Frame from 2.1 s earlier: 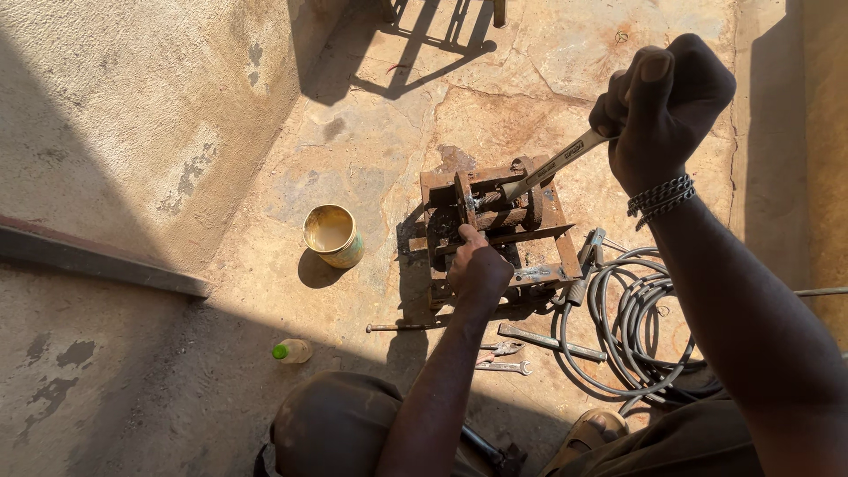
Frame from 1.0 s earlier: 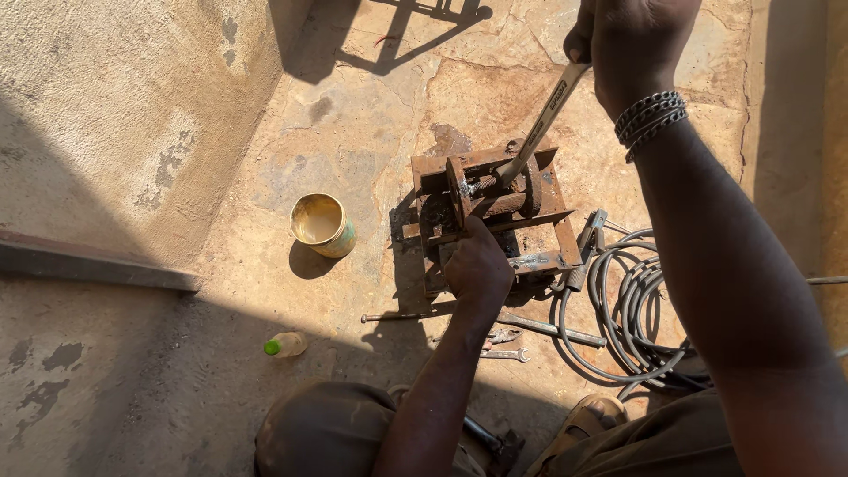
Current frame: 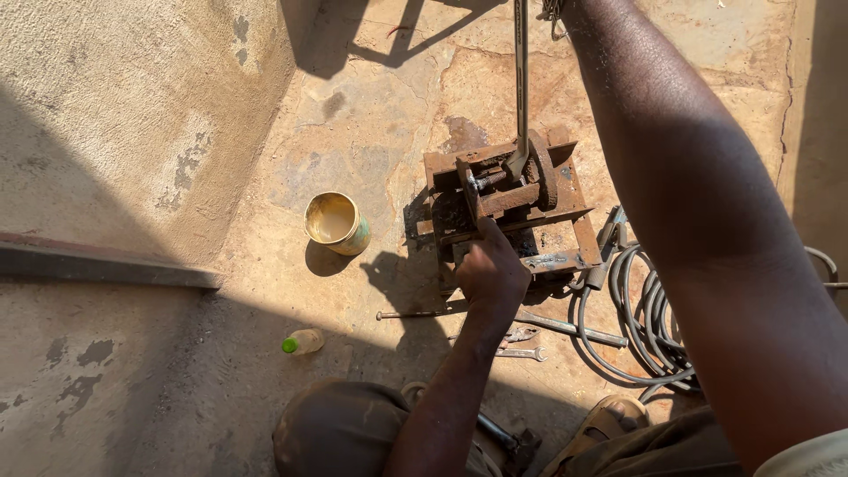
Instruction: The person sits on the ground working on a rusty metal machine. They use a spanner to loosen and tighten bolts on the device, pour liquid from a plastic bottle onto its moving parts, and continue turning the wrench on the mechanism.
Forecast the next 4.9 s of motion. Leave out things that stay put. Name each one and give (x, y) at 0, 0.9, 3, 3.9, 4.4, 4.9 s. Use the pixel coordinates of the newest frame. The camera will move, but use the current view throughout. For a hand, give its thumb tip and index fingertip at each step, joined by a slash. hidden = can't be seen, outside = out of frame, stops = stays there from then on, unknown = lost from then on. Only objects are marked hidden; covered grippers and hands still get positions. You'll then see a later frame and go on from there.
long steel spanner: hidden (570, 102) hidden (575, 145) (563, 96) (537, 73)
left hand: (509, 251)/(473, 216) (502, 236)/(471, 218) (502, 239)/(468, 212) (493, 231)/(463, 210) (507, 245)/(473, 215) (515, 239)/(491, 215)

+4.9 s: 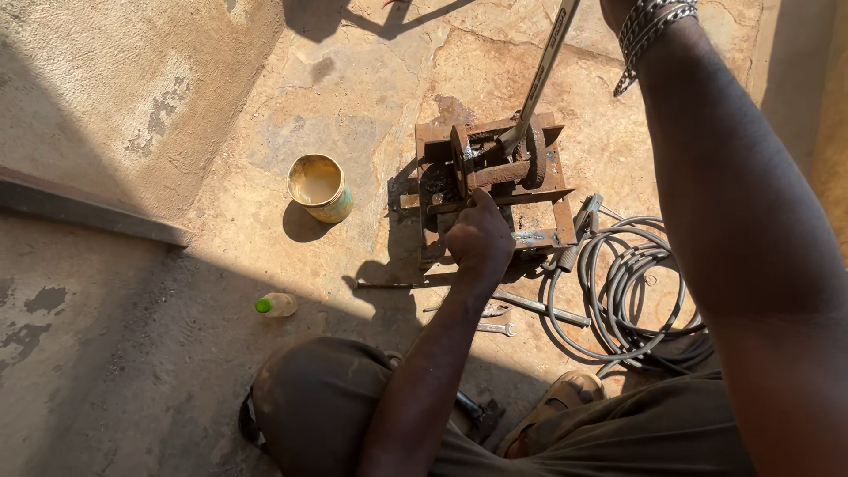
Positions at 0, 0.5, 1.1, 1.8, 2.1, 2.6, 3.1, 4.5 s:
long steel spanner: (535, 50) (516, 34) (566, 51) (568, 116) (572, 94) (567, 58) (532, 33) (566, 113)
left hand: (494, 220)/(472, 195) (492, 232)/(461, 197) (476, 208)/(453, 200) (478, 207)/(450, 194) (480, 206)/(450, 182) (489, 211)/(466, 199) (491, 215)/(469, 200) (477, 211)/(443, 191)

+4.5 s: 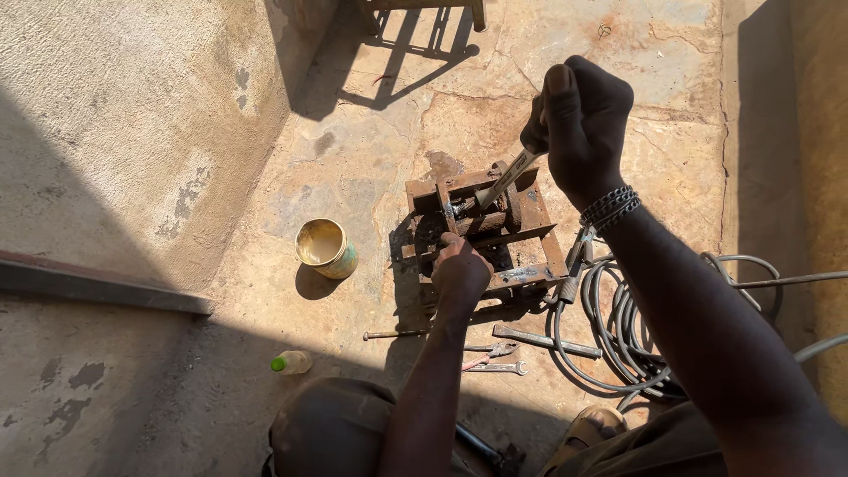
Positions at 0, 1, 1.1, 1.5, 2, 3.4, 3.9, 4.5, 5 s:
long steel spanner: (522, 162) (500, 95) (499, 90) (512, 100) (548, 169) (480, 88) (496, 83) (465, 116) (454, 114)
left hand: (476, 253)/(442, 238) (498, 251)/(469, 242) (496, 254)/(467, 241) (483, 252)/(469, 252) (470, 253)/(440, 234) (504, 253)/(465, 239) (496, 246)/(458, 230) (483, 262)/(451, 245) (477, 262)/(471, 260)

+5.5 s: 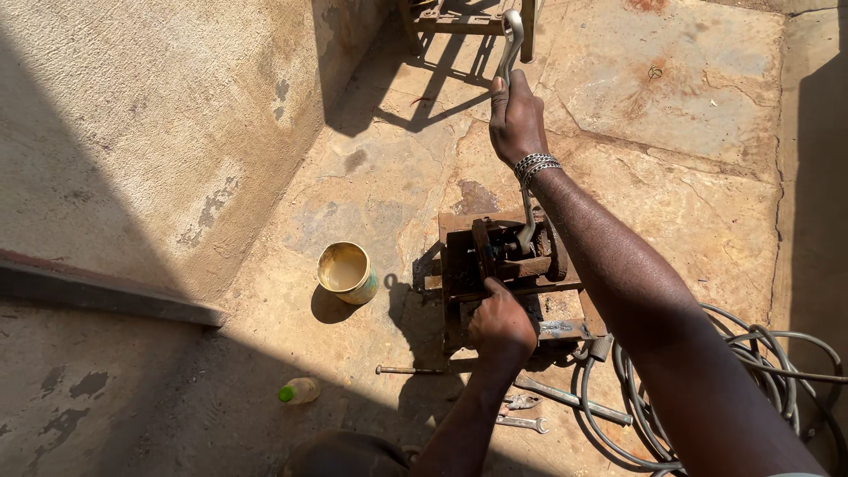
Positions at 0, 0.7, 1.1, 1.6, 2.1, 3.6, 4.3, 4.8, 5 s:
long steel spanner: (519, 146) (537, 139) (534, 137) (531, 147) (547, 158) (522, 143) (540, 152) (552, 169) (540, 155)
left hand: (506, 307)/(480, 277) (524, 320)/(480, 281) (511, 317)/(476, 281) (497, 289)/(492, 304) (507, 300)/(480, 289) (509, 299)/(482, 286) (499, 290)/(465, 270) (504, 297)/(475, 276) (503, 293)/(474, 284)
right hand: (496, 77)/(503, 92) (525, 69)/(524, 80) (541, 17)/(529, 35) (550, 1)/(533, 34) (586, 27)/(561, 46) (514, 11)/(503, 39) (574, 28)/(547, 43) (599, 62)/(564, 68) (571, 28)/(542, 39)

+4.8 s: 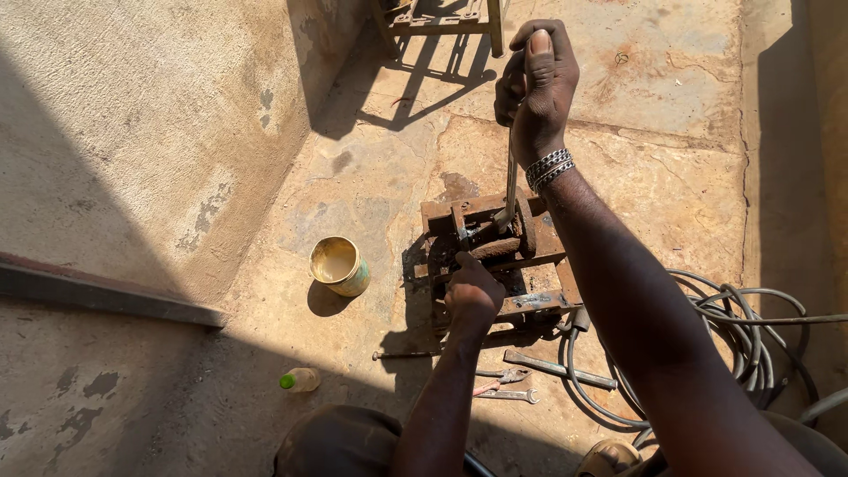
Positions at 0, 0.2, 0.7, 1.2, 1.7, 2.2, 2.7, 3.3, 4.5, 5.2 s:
long steel spanner: (514, 148) (506, 138) (511, 134) (499, 133) (512, 142) (515, 152) (507, 137) (499, 134) (499, 157) (481, 152)
left hand: (491, 280)/(463, 262) (490, 277)/(463, 270) (498, 280)/(469, 261) (508, 297)/(474, 268) (494, 279)/(475, 271) (499, 285)/(472, 268) (487, 269)/(482, 285) (507, 297)/(474, 265) (499, 287)/(465, 265) (509, 293)/(473, 264)
right hand: (543, 46)/(517, 55) (519, 18)/(497, 31) outside/(500, 22) (472, 7)/(475, 38) (529, 11)/(515, 32) (551, 55)/(526, 62) (507, 11)/(500, 39) (467, 16)/(470, 47) (522, 78)/(494, 70) (447, 20)/(441, 36)

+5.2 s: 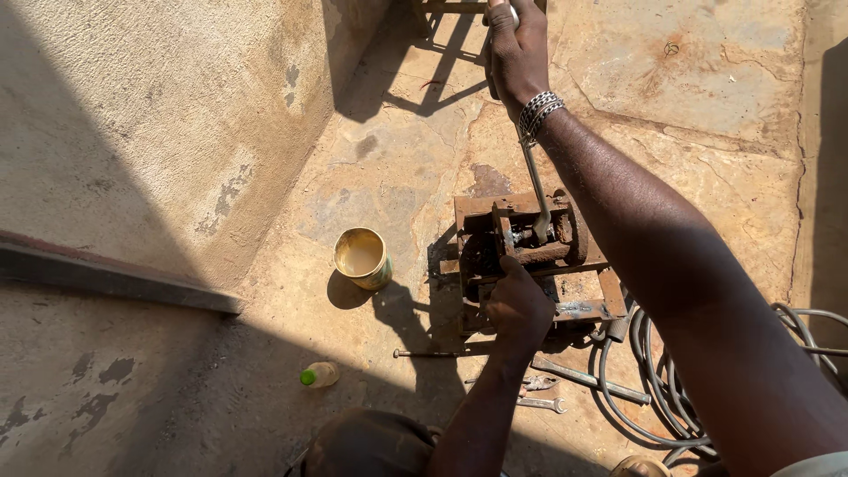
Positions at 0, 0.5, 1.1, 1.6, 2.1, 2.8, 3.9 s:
long steel spanner: (525, 146) (554, 150) (585, 147) (590, 180) (598, 216) (611, 220) (607, 227)
left hand: (538, 295)/(500, 263) (546, 281)/(506, 265) (545, 279)/(503, 262) (528, 287)/(492, 255) (522, 277)/(498, 256) (472, 268)/(454, 256) (345, 347)/(316, 330)
right hand: outside/(492, 15) (573, 29)/(548, 38) (662, 21)/(617, 42) (678, 101)/(630, 96) (701, 196)/(652, 176) (679, 209)/(642, 174) (719, 235)/(679, 191)

